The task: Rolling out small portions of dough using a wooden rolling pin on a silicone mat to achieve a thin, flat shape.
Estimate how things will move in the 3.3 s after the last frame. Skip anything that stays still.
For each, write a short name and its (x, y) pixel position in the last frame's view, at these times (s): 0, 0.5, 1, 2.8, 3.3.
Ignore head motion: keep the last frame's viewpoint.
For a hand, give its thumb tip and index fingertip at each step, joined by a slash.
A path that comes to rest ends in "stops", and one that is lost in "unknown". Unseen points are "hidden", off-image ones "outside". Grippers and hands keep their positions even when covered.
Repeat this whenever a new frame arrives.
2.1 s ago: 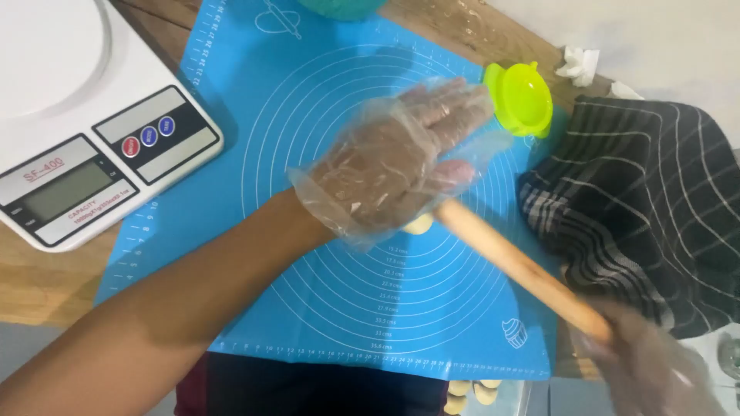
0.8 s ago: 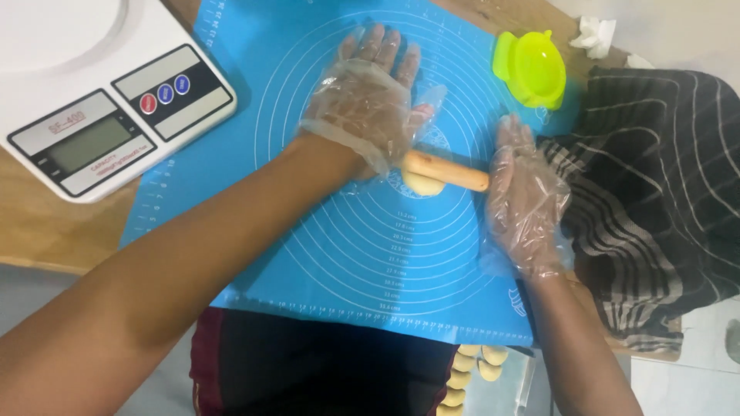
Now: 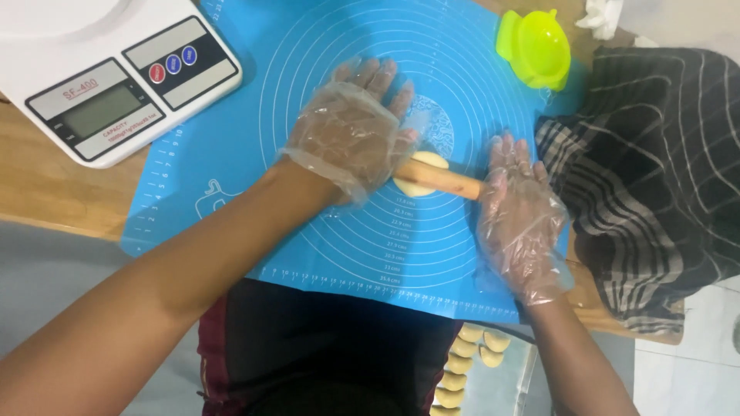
wooden rolling pin: (438, 178) (432, 192) (437, 165) (427, 187) (439, 114)
pale yellow dough piece: (421, 173) (417, 185) (422, 160) (415, 182) (434, 110)
left hand: (413, 138)/(410, 83) (409, 155)/(415, 95) (425, 102)/(425, 37) (398, 135)/(392, 81) (425, 51)/(406, 19)
right hand: (495, 178)/(497, 138) (492, 192)/(493, 151) (490, 153)/(490, 104) (464, 191)/(480, 138) (483, 93)/(509, 37)

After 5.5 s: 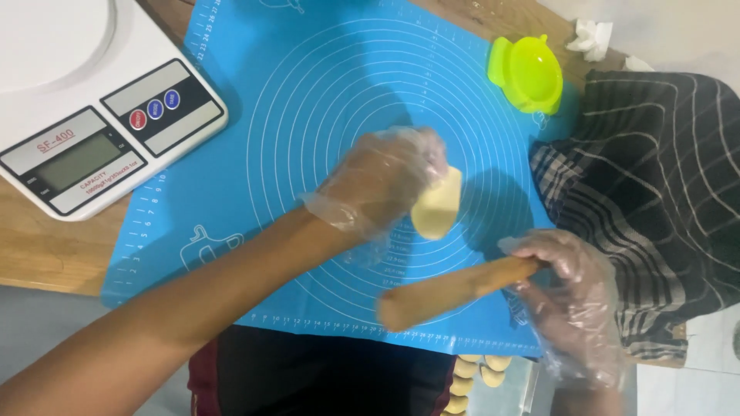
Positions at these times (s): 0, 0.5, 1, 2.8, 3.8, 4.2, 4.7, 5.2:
wooden rolling pin: (465, 287) (447, 199) (430, 204) (427, 187) (427, 254) (432, 245) (489, 239) (437, 207)
pale yellow dough piece: (436, 202) (407, 203) (413, 204) (416, 183) (415, 251) (428, 242) (425, 195) (420, 201)
left hand: (356, 185)/(426, 170) (387, 128)/(395, 130) (444, 145)/(431, 74) (436, 114)/(399, 71) (410, 254)/(430, 205) (397, 243)/(411, 233) (420, 172)/(416, 192) (424, 157)/(423, 91)
right hand: (507, 274)/(514, 246) (494, 236)/(496, 210) (472, 197)/(476, 139) (472, 153)/(489, 99) (458, 279)/(467, 223) (467, 260)/(468, 233) (515, 260)/(522, 234) (473, 219)/(481, 173)

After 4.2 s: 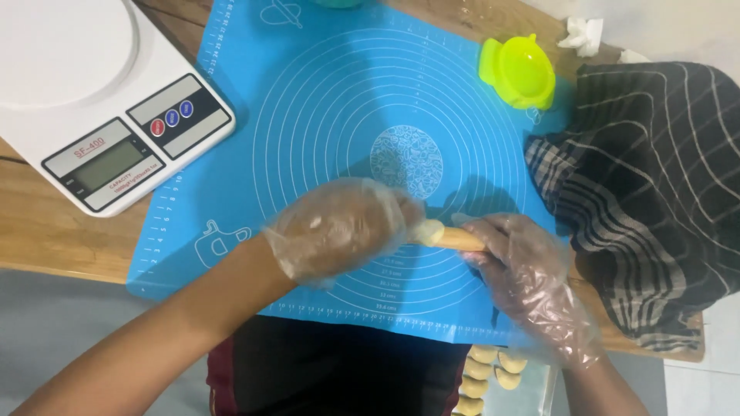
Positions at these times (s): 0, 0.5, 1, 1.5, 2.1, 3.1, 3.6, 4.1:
wooden rolling pin: (430, 235) (485, 227) (434, 199) (439, 164) (431, 189) (417, 230) (415, 276) (544, 202)
pale yellow dough piece: (425, 231) (421, 187) (417, 193) (418, 188) (416, 186) (412, 196) (416, 194) (423, 187)
left hand: (396, 233)/(409, 223) (415, 165)/(413, 185) (420, 152)/(416, 90) (445, 90)/(432, 22) (423, 142)/(412, 71) (388, 206)/(373, 145) (430, 168)/(407, 152) (426, 130)/(416, 160)
right hand: (465, 248)/(464, 222) (512, 247)/(516, 221) (467, 207)/(476, 165) (482, 128)/(512, 90) (476, 175)/(480, 138) (460, 234)/(475, 191) (467, 283)/(478, 257) (550, 252)/(557, 230)

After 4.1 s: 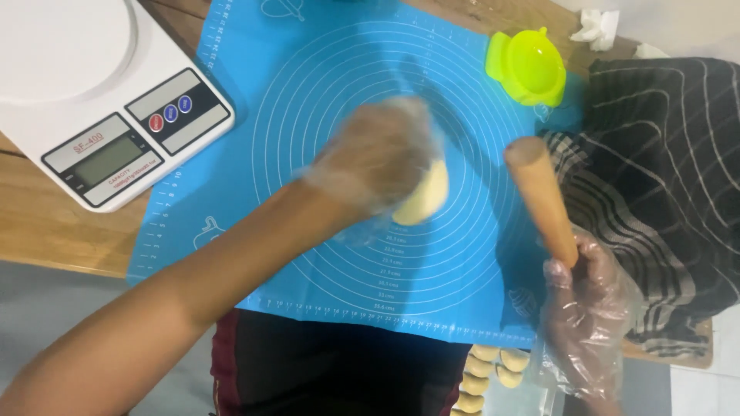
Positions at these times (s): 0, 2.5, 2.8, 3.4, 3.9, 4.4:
wooden rolling pin: (548, 208) (404, 198) (392, 225) (457, 252) (586, 205) (426, 210)
pale yellow dough piece: (423, 191) (389, 171) (381, 178) (391, 181) (484, 188) (431, 186)
left hand: (427, 132)/(416, 162) (365, 160)/(366, 160) (361, 202)/(341, 136) (387, 134)/(390, 139) (370, 162)/(430, 138) (437, 163)/(418, 104)
right hand: (553, 260)/(562, 237) (431, 209)/(438, 153) (415, 234)/(425, 176) (504, 291)/(509, 262) (573, 273)/(598, 246) (468, 229)/(471, 207)

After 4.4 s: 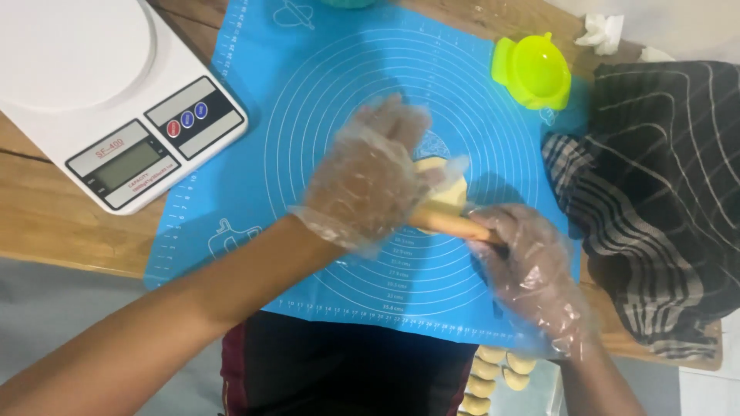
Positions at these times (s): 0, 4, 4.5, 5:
wooden rolling pin: (432, 217) (444, 150) (449, 186) (449, 146)
left hand: (443, 171)/(424, 114) (460, 74)/(427, 40) (447, 155)/(426, 90) (457, 92)/(443, 25)
right hand: (475, 236)/(478, 214) (490, 96)/(506, 44) (537, 120)/(538, 97) (503, 91)/(523, 48)

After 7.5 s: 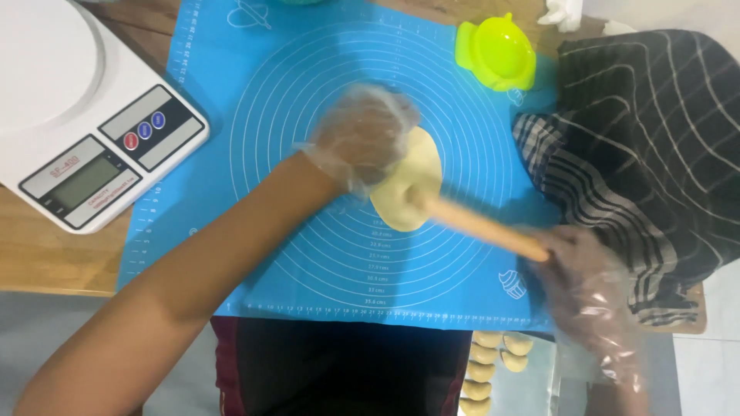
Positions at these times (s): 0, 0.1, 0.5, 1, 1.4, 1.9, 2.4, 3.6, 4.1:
wooden rolling pin: (486, 228) (515, 203) (513, 178) (508, 176) (506, 178) (507, 176) (383, 186) (413, 128) (394, 163)
pale yellow dough piece: (406, 179) (408, 180) (406, 178) (406, 178) (412, 203) (369, 168) (375, 174) (378, 163) (379, 174)
left hand: (388, 125)/(383, 134) (370, 117)/(370, 121) (377, 98)/(400, 112) (382, 106)/(402, 116) (430, 160)/(430, 156) (317, 142)/(337, 133) (373, 137)/(373, 70) (365, 109)/(411, 35) (377, 98)/(341, 29)
right hand: (527, 253)/(524, 235) (551, 246)/(554, 237) (545, 233)/(560, 220) (546, 230)/(556, 209) (546, 234)/(557, 215) (544, 234)/(559, 216) (430, 214)/(422, 184) (463, 57)/(498, 9) (439, 132)/(449, 79)

